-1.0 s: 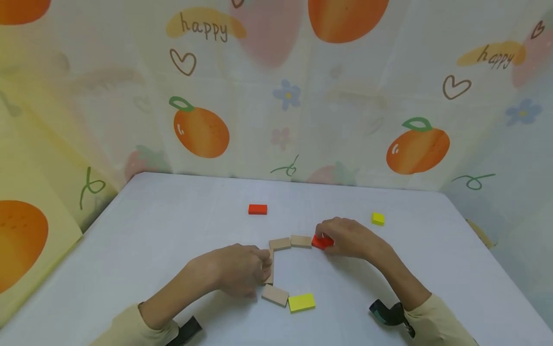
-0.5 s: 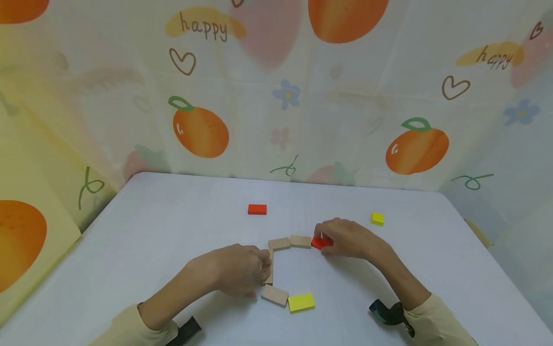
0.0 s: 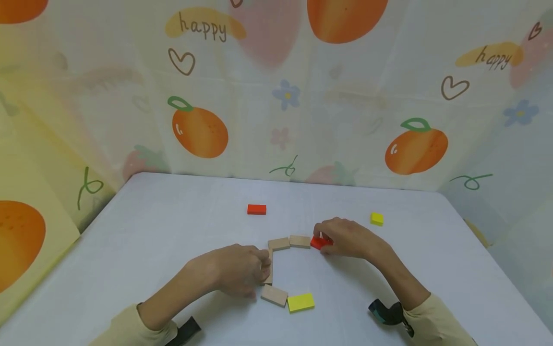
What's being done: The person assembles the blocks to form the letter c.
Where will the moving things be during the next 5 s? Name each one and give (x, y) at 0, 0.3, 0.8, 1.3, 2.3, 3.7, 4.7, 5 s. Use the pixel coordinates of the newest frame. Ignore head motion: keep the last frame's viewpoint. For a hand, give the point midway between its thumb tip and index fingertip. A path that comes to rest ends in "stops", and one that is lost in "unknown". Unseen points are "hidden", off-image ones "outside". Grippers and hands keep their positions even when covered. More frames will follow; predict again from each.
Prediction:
red rectangular block: (257, 209) (257, 209) (257, 209) (257, 209) (252, 209) (315, 249) (327, 295) (325, 296)
right hand: (314, 247) (313, 247) (313, 247) (294, 234) (247, 212) (309, 252) (319, 297) (319, 298)

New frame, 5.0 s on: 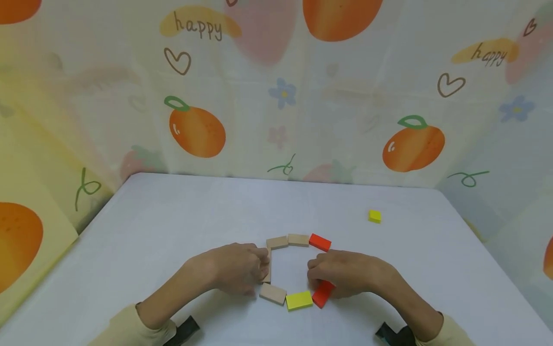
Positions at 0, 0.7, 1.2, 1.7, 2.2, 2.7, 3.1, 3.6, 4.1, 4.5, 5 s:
small yellow block: (374, 216) (374, 216) (374, 216) (374, 216) (374, 219) (375, 221) (372, 222) (344, 249) (333, 272) stops
right hand: (317, 296) (317, 295) (324, 266) (353, 224) (362, 222) (365, 224) (359, 227) (336, 254) (324, 279) (322, 282) (321, 284)

